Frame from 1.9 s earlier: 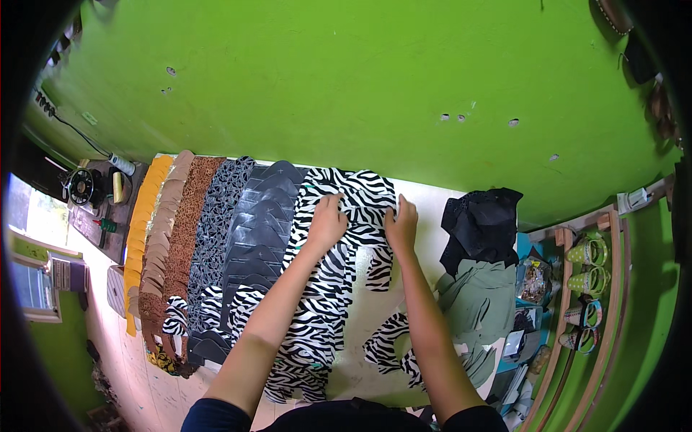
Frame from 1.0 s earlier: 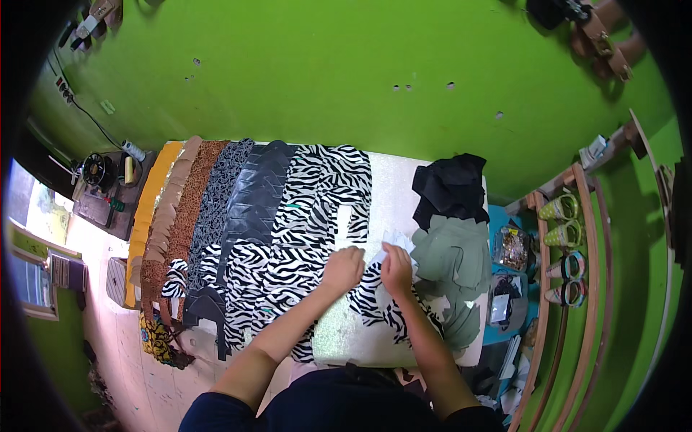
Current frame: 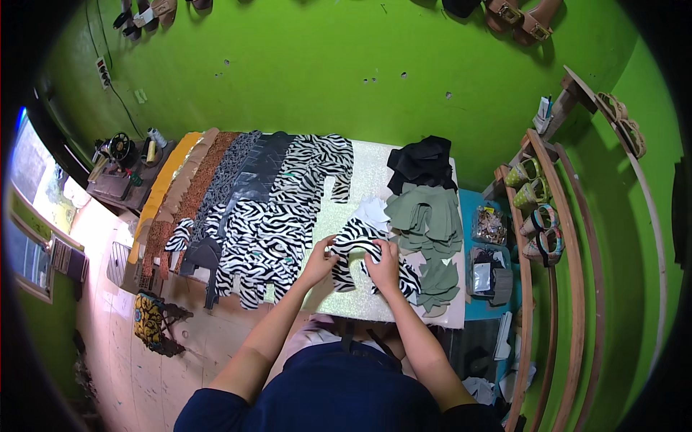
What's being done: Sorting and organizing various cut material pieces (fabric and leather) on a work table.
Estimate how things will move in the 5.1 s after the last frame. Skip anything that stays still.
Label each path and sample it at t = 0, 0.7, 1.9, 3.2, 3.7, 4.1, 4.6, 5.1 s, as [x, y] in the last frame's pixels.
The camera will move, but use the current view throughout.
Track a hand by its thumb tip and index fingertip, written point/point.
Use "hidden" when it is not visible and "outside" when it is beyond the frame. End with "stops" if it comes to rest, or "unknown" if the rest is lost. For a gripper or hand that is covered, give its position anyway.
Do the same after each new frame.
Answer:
zebra-print U-shaped cutout: [355, 244] [345, 277] [336, 278] hidden hidden hidden hidden [345, 279]
zebra-print U-shaped cutout: [409, 278] [409, 278] [396, 286] [343, 278] stops
left hand: [337, 258]/[334, 236] [329, 294]/[330, 277] [386, 291]/[385, 282] [326, 281]/[326, 277] [328, 286]/[321, 282] [327, 283]/[322, 280] [325, 277]/[325, 269] [327, 275]/[327, 271]
right hand: [368, 255]/[376, 242] [364, 287]/[375, 275] [404, 284]/[408, 284] [360, 283]/[363, 283] [359, 286]/[361, 278] [351, 295]/[339, 281] [356, 291]/[367, 277] [358, 285]/[366, 280]

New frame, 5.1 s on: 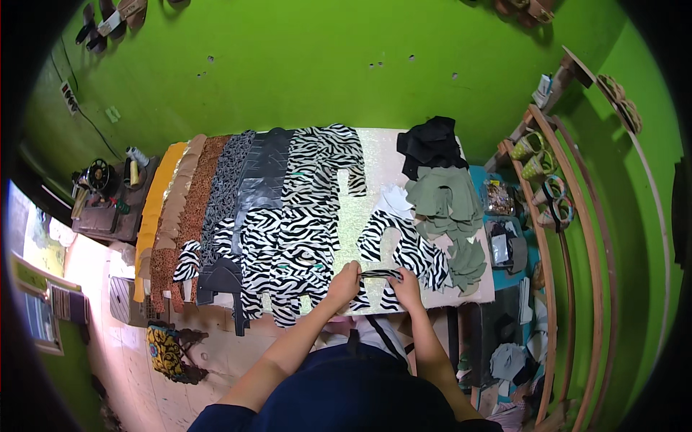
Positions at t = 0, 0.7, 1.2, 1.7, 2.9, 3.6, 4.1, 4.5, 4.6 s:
zebra-print U-shaped cutout: [377, 275] [338, 183] hidden hidden hidden hidden hidden hidden hidden
zebra-print U-shaped cutout: [377, 273] [338, 179] [346, 172] stops
zebra-print U-shaped cutout: [389, 220] [389, 220] [389, 220] [382, 221] [374, 252] [391, 272] [370, 268] stops
zebra-print U-shaped cutout: [431, 267] [431, 267] [431, 267] [431, 267] [431, 267] [431, 267] [415, 269] [422, 264] [420, 263]
left hand: [359, 275]/[357, 270] [322, 187]/[316, 182] [342, 191]/[340, 188] [374, 239]/[372, 227] [357, 269]/[348, 252] [380, 277]/[379, 268] [405, 278]/[403, 269] [412, 277]/[404, 265] [418, 272]/[404, 260]
right hand: [389, 278]/[396, 271] [357, 184]/[359, 182] [372, 194]/[373, 187] [391, 233]/[388, 225] [383, 257]/[385, 246] [410, 263]/[415, 253] [416, 254]/[422, 245] [429, 241]/[428, 240] [426, 249]/[423, 247]

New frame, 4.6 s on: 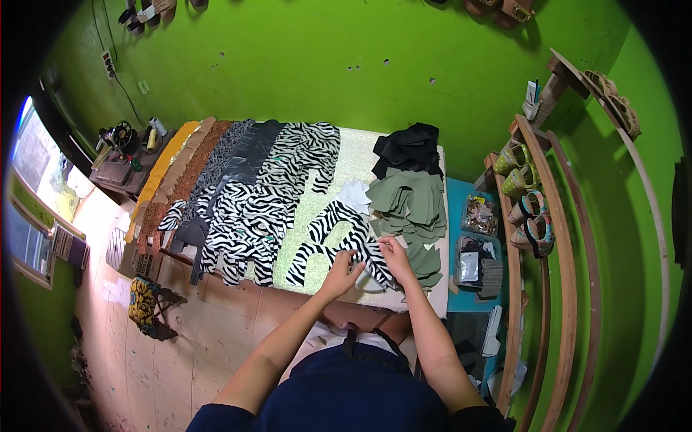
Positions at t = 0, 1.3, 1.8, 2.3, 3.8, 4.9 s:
zebra-print U-shaped cutout: [318, 249] hidden hidden hidden [310, 213] hidden
zebra-print U-shaped cutout: [371, 257] [324, 252] [311, 261] [327, 253] [310, 209] [317, 164]
left hand: [365, 265]/[356, 251] [312, 256]/[307, 258] [313, 260]/[301, 259] [312, 258]/[306, 245] [295, 215]/[286, 206] [310, 189]/[313, 179]
right hand: [381, 245]/[380, 243] [341, 259]/[347, 254] [324, 265]/[318, 256] [349, 278]/[348, 266] [331, 220]/[336, 212] [342, 188]/[342, 181]

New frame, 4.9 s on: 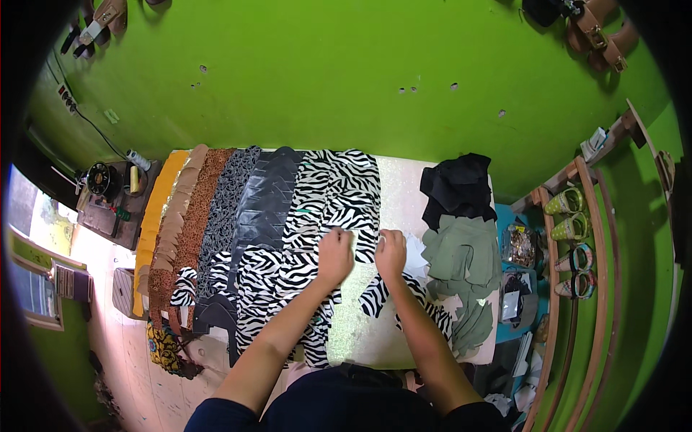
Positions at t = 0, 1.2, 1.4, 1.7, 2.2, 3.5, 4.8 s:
zebra-print U-shaped cutout: [376, 292] [398, 294] [393, 304] [385, 317] [385, 320] [378, 315] hidden
zebra-print U-shaped cutout: hidden hidden hidden [437, 315] [422, 313] [403, 339] [380, 313]
left hand: [348, 247]/[350, 235] [382, 297]/[379, 290] [371, 305]/[366, 302] [361, 321]/[355, 317] [366, 324]/[359, 312] [394, 335]/[395, 332] [364, 317]/[358, 314]
right hand: [384, 241]/[384, 232] [402, 296]/[406, 290] [403, 305]/[407, 295] [401, 312]/[403, 299] [431, 323]/[427, 313] [409, 351]/[409, 339] [393, 319]/[399, 310]

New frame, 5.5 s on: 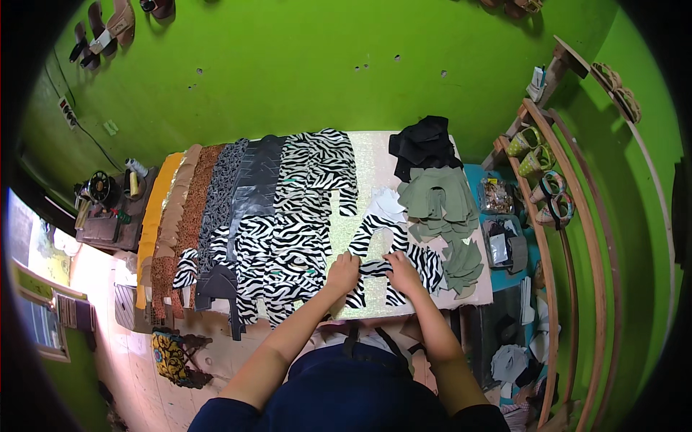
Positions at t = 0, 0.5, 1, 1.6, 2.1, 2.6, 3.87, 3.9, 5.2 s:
zebra-print U-shaped cutout: hidden [371, 261] [329, 204] hidden hidden hidden hidden hidden hidden
zebra-print U-shaped cutout: [374, 267] [371, 259] [329, 200] [330, 193] [336, 192] stops
zebra-print U-shaped cutout: [382, 222] [382, 222] [382, 222] [382, 222] [382, 222] [382, 227] [367, 266] stops
zebra-print U-shaped cutout: [427, 267] [427, 267] [427, 267] [427, 267] [427, 267] [427, 267] [413, 263] [415, 263] [418, 271]
left hand: [357, 273]/[357, 263] [356, 266]/[350, 259] [314, 206]/[306, 201] [318, 209]/[308, 194] [347, 258]/[346, 248] [363, 255]/[360, 241] [403, 285]/[398, 278] [407, 286]/[402, 279] [415, 283]/[408, 275]
right hand: [387, 273]/[386, 258] [384, 263]/[392, 261] [347, 207]/[352, 202] [345, 213]/[348, 194] [360, 258]/[360, 245] [392, 239]/[398, 224] [420, 268]/[430, 250] [422, 267]/[430, 250] [426, 271]/[428, 267]

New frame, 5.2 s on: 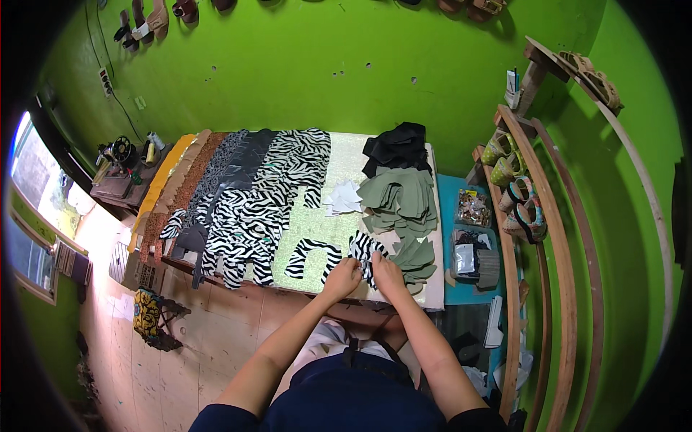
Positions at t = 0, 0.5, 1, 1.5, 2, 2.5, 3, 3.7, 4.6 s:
zebra-print U-shaped cutout: [318, 246] [318, 246] [318, 246] [318, 246] [319, 246] [319, 246] [302, 188] hidden hidden
zebra-print U-shaped cutout: [365, 259] [361, 260] [331, 259] [316, 250] [322, 251] [321, 246] [303, 187] stops
left hand: [362, 272]/[358, 263] [357, 269]/[354, 266] [317, 260]/[314, 262] [307, 252]/[303, 253] [309, 257]/[315, 243] [308, 250]/[312, 244] [289, 197]/[290, 184] [300, 222]/[301, 213] [344, 220]/[347, 214]
right hand: [377, 264]/[378, 260] [365, 271]/[368, 264] [345, 260]/[347, 258] [334, 258]/[332, 252] [338, 261]/[336, 244] [335, 253]/[336, 246] [317, 199]/[319, 186] [314, 228]/[315, 227] [370, 209]/[371, 204]

